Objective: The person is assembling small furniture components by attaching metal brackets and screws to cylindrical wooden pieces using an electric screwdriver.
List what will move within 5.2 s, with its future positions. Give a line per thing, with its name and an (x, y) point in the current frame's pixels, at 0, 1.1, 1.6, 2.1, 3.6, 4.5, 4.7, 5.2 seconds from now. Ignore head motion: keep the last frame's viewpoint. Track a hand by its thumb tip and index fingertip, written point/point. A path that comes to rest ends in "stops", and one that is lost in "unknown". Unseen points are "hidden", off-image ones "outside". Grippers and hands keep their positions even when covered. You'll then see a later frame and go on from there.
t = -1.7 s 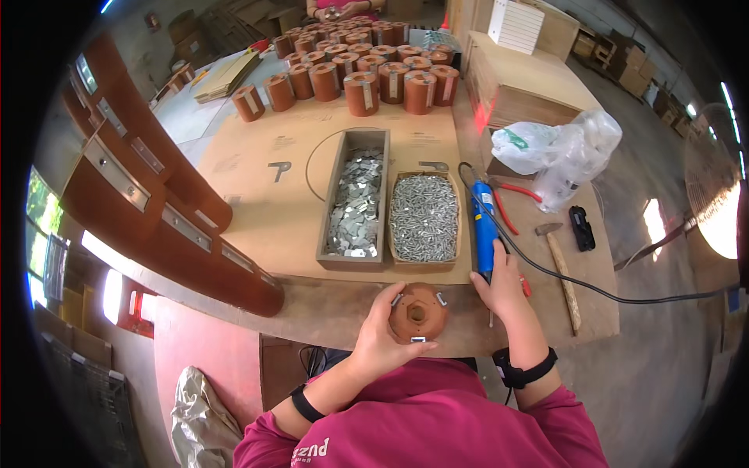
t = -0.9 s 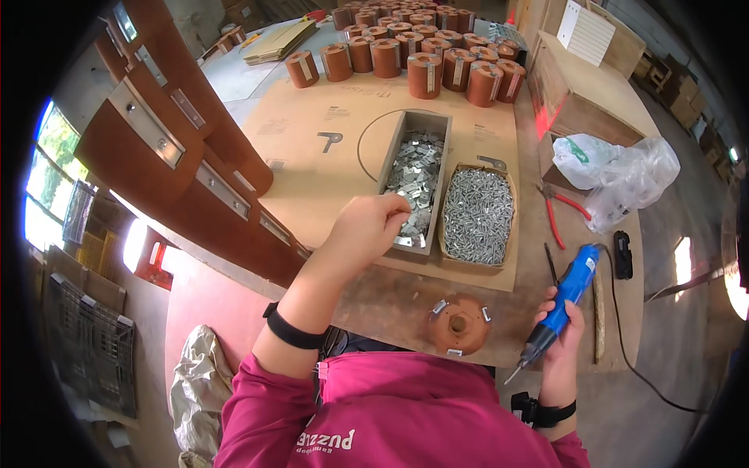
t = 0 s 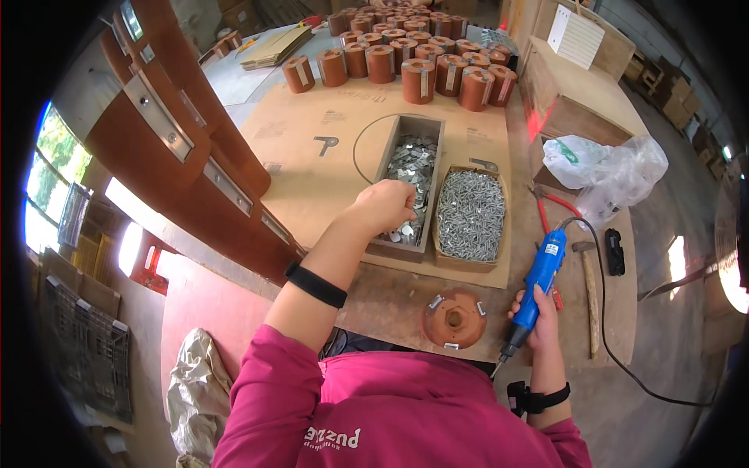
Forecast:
blue electric screwdriver: (536, 288) (539, 286) (538, 286) (538, 285) (676, 394) (709, 381) (690, 323) (634, 338)
small silver screw: hidden hidden hidden hidden hidden (476, 231) (461, 260) (462, 334)
left hand: (411, 219)/(404, 211) (445, 344)/(453, 333) (445, 353)/(452, 333) (442, 353)/(450, 333) (462, 241)/(459, 233) (470, 240)/(466, 233) (457, 264)/(454, 259) (462, 342)/(459, 331)
right hand: (536, 287)/(533, 283) (538, 292)/(531, 280) (534, 292)/(532, 281) (533, 291)/(531, 280) (656, 395)/(692, 343) unknown

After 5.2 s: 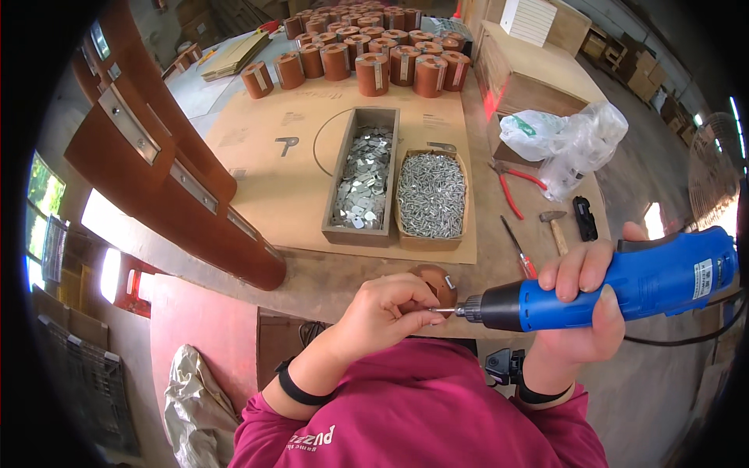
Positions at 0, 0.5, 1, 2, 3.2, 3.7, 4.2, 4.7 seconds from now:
blue electric screwdriver: (609, 288) (620, 313) (617, 335) (574, 286) (539, 234) (537, 231) (594, 242) (526, 256)
small silver screw: (434, 310) (438, 319) (441, 324) (418, 327) (411, 330) (414, 328) hidden hidden
left hand: (436, 318)/(431, 307) (440, 330)/(434, 319) (436, 334)/(437, 324) (412, 332)/(437, 306) (442, 323)/(427, 295) (441, 324)/(425, 299) (436, 330)/(428, 300) (434, 329)/(428, 302)
right hand: (610, 301)/(632, 208) (615, 329)/(647, 232) (580, 359)/(638, 244) (463, 301)/(519, 230) (441, 283)/(475, 216) (444, 280)/(474, 215) (553, 258)/(569, 196) (511, 253)/(518, 243)

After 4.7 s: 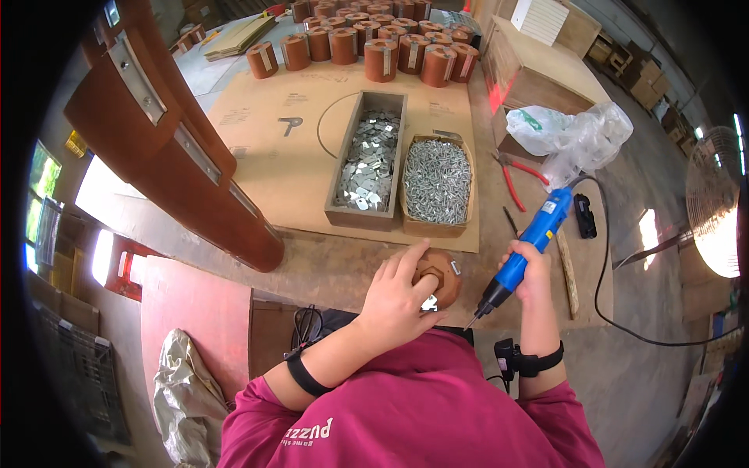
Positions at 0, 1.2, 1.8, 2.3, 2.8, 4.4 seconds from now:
blue electric screwdriver: (529, 247) (513, 252) (514, 252) (514, 252) hidden hidden
brown wooden cylinder with brackets: (433, 278) (418, 263) stops
small flat metal plate: (429, 303) (400, 246) stops
left hand: (437, 315)/(433, 286) (366, 188)/(368, 180) (384, 194)/(386, 186) (425, 291)/(428, 285) (431, 295)/(427, 269) (414, 297)/(417, 274)
right hand: (515, 243)/(521, 234) (499, 250)/(502, 247) stops

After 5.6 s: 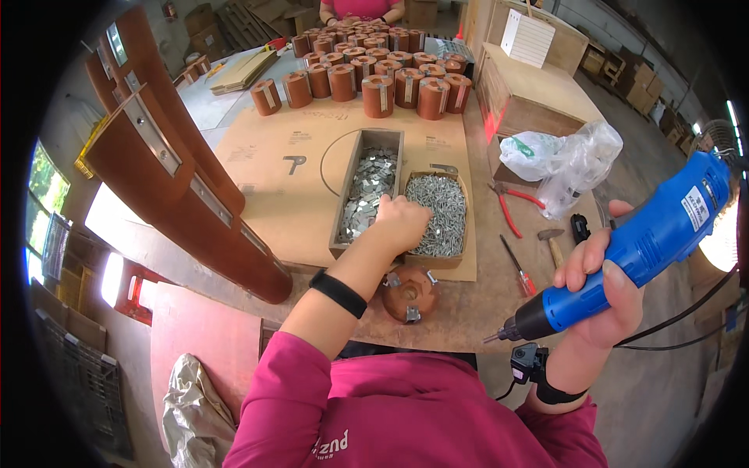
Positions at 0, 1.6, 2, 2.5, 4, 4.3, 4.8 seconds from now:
blue electric screwdriver: (626, 255) (597, 289) (595, 282) (546, 231) (470, 199) (475, 204) (561, 247)
small silver screw: hidden (419, 295) (426, 304) (412, 318) (401, 322) (400, 321) hidden
left hand: (416, 229)/(421, 224) (411, 298)/(414, 293) (421, 309)/(423, 308) (406, 317)/(422, 303) (431, 319)/(416, 289) (431, 318)/(417, 290) (422, 328)/(412, 297)
right hand: (613, 270)/(612, 198) (609, 303)/(625, 214) (584, 293)/(610, 202) (460, 259)/(505, 193) (408, 249)/(427, 203) (407, 257)/(428, 205) (527, 255)/(542, 214)

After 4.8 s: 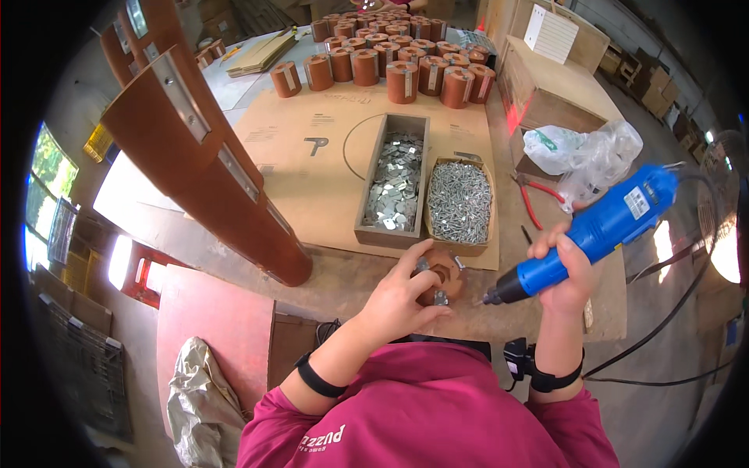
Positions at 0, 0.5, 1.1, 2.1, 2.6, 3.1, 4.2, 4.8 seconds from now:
blue electric screwdriver: (588, 236) (541, 271) (535, 272) stops
brown wooden cylinder with brackets: (439, 276) (437, 279) (412, 278) (442, 281) stops
small flat metal plate: (421, 264) (420, 259) (419, 253) (468, 266) stops
small flat metal plate: (440, 298) (438, 299) hidden (436, 260) stops
left hand: (445, 314)/(437, 282) (439, 313)/(435, 291) (424, 314)/(416, 280) (427, 207)/(414, 193) (387, 196)/(387, 188) (386, 196)/(388, 190) (441, 304)/(443, 284) (438, 309)/(445, 279)
right hand: (556, 242)/(569, 204) (532, 264)/(534, 256) (525, 264)/(527, 262) stops

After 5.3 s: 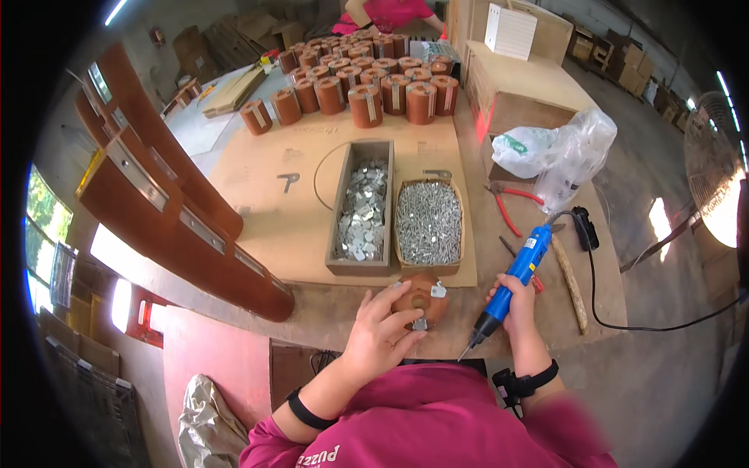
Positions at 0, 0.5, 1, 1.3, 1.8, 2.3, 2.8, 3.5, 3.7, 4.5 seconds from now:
blue electric screwdriver: (515, 281) (517, 276) (517, 276) (518, 276) (519, 276) (517, 276) (518, 274) (627, 307) (604, 299) (591, 305)
small silver screw: hidden hidden hidden hidden hidden hidden hidden (437, 323) (433, 325) (437, 340)
left hand: (419, 336)/(419, 312) (422, 330)/(420, 303) (430, 332)/(424, 307) (428, 333)/(424, 312) (428, 335)/(424, 308) (418, 236)/(419, 221) (426, 236)/(419, 234) (435, 329)/(433, 318) (432, 335)/(427, 325) (433, 348)/(429, 339)

